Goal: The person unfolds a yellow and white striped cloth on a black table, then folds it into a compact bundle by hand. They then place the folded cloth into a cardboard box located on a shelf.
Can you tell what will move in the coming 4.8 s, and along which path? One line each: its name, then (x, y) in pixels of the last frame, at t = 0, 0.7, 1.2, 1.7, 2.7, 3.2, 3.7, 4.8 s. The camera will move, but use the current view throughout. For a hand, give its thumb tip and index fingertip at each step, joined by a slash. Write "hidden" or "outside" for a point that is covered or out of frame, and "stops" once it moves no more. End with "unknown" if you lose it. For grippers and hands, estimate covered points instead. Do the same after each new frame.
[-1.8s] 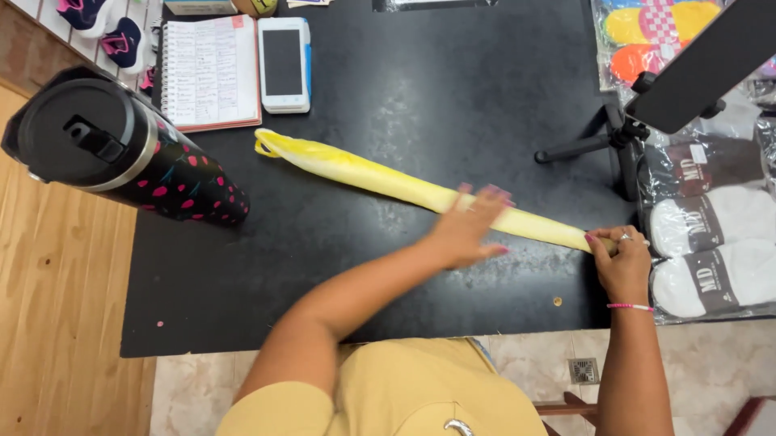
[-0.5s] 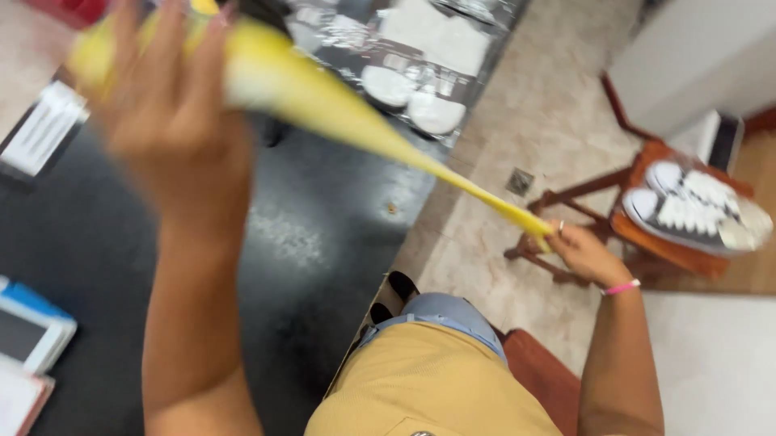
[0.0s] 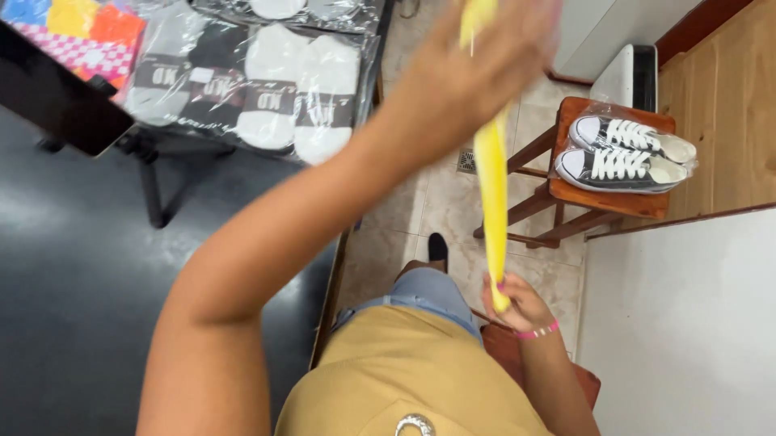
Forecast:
yellow and white plastic bag: (491, 163) (519, 98) (518, 104) (514, 108) (515, 97) (511, 91) (509, 96) (510, 109)
left hand: (511, 92)/(531, 90) (532, 115)/(518, 109) (524, 116)/(511, 114) (517, 124)/(515, 122) (502, 129)/(491, 118) (511, 119)/(518, 116) (509, 120)/(496, 111) (533, 111)/(529, 106)
right hand: (495, 283)/(482, 279) (516, 102)/(513, 101) (519, 120)/(495, 107) (525, 105)/(488, 105) (518, 109)/(489, 96) (514, 112)/(484, 98) (516, 114)/(489, 109) (521, 109)/(509, 128)

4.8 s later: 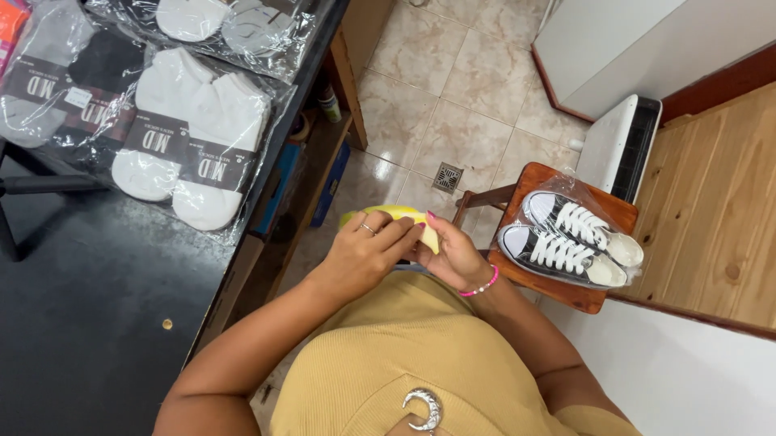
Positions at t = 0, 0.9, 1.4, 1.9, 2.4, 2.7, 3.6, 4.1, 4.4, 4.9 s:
yellow and white plastic bag: (406, 219) (419, 202) (415, 216) (423, 192) (418, 187) (426, 205) (406, 207) (416, 208) (420, 225) (424, 188)
left hand: (418, 238)/(417, 230) (419, 247)/(412, 236) (411, 239)/(421, 233) (412, 237)/(398, 231) (410, 240)/(424, 233) (416, 240)/(425, 233) (416, 248)/(420, 242) (419, 235)/(407, 234) (425, 242)/(420, 238) (425, 255)/(423, 250)
right hand: (429, 212)/(407, 233) (431, 221)/(396, 215) (427, 218)/(393, 195) (427, 217)/(403, 204) (424, 211)/(399, 205) (422, 214)/(399, 201) (422, 232)/(404, 227) (422, 225)/(406, 238) (424, 215)/(413, 233) (435, 214)/(396, 216)

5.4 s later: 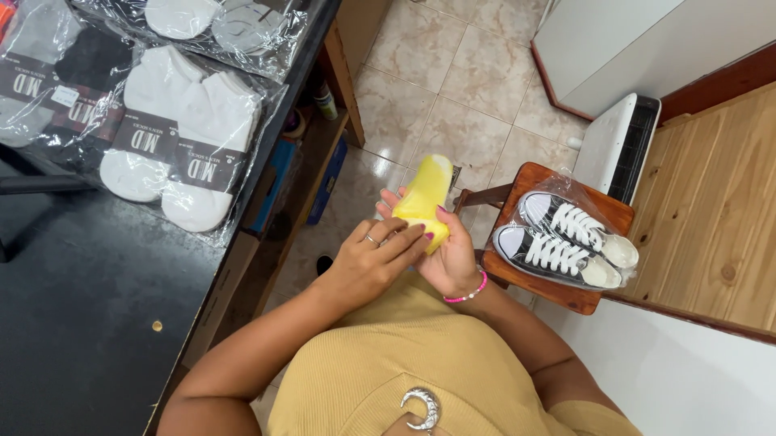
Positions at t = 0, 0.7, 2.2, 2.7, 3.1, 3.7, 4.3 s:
yellow and white plastic bag: (423, 203) (436, 173) (415, 184) (390, 195) (392, 199) (429, 216) (428, 205)
left hand: (423, 251)/(426, 241) (411, 228)/(404, 218) (407, 249)/(401, 237) (402, 252)/(403, 251) (422, 250)/(417, 239) (424, 266)/(423, 260) (423, 248)/(422, 237)
right hand: (435, 213)/(400, 190) (428, 215)/(410, 190) (420, 227)/(405, 228) (418, 244)/(412, 263) (424, 222)/(405, 241) (413, 221)/(388, 217) (437, 206)/(401, 193)

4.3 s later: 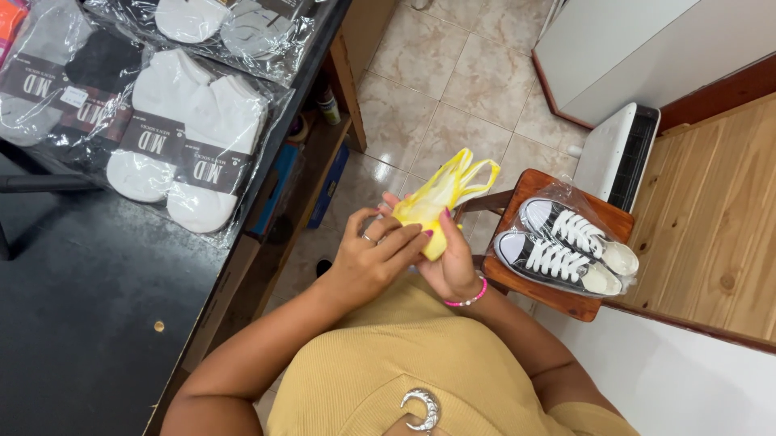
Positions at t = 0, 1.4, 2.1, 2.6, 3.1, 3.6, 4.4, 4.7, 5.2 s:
yellow and white plastic bag: (430, 208) (427, 255) (411, 270) (405, 308) stops
left hand: (426, 251)/(424, 240) (407, 257)/(403, 255) (402, 263)/(404, 245) (405, 306)/(419, 297) (397, 302)/(407, 295) (398, 302)/(408, 295) (395, 313)/(403, 302) stops
right hand: (439, 210)/(403, 197) (420, 253)/(397, 243) (415, 263)/(417, 258) (417, 301)/(420, 294) (422, 294)/(420, 284) (414, 297)/(412, 287) (409, 290)/(402, 279) (411, 291)/(401, 279) (406, 299)/(405, 297)

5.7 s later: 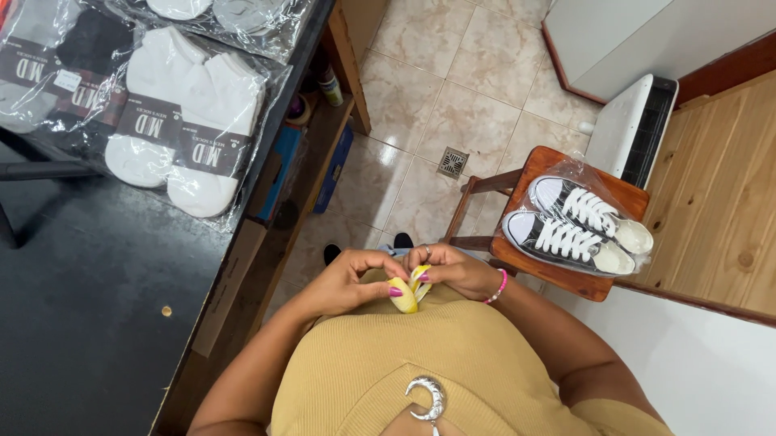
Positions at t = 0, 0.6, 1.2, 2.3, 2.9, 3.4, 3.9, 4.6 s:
yellow and white plastic bag: (406, 292) (406, 288) (419, 291) (411, 259) (398, 238) (344, 240) (102, 241) (108, 229)
left hand: (402, 294)/(407, 281) (399, 296)/(400, 287) (423, 287)/(421, 285) (406, 273)/(413, 247) (395, 249)/(390, 245) (325, 253)/(317, 242) (185, 229)/(160, 193) (358, 226)/(357, 235)
right hand: (417, 277)/(416, 277) (416, 276)/(414, 274) (417, 262)/(421, 269) (418, 251)/(411, 240) (410, 240)/(405, 227) (356, 246)/(349, 229) (400, 210)/(394, 204) (478, 431)/outside

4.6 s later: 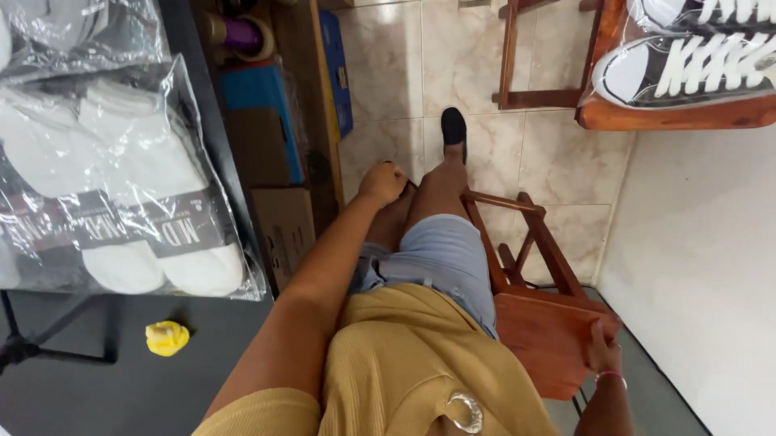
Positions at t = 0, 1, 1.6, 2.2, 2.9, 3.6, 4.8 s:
flat blue bag: (257, 92) (257, 92) (257, 92) (260, 95) (272, 88) (279, 86) (279, 82)
left hand: (400, 177)/(403, 186) (331, 157)/(335, 164) (298, 156)/(279, 138) (279, 159)/(280, 143) (282, 154)/(277, 155) (275, 157)/(275, 157) (266, 120)/(269, 112)

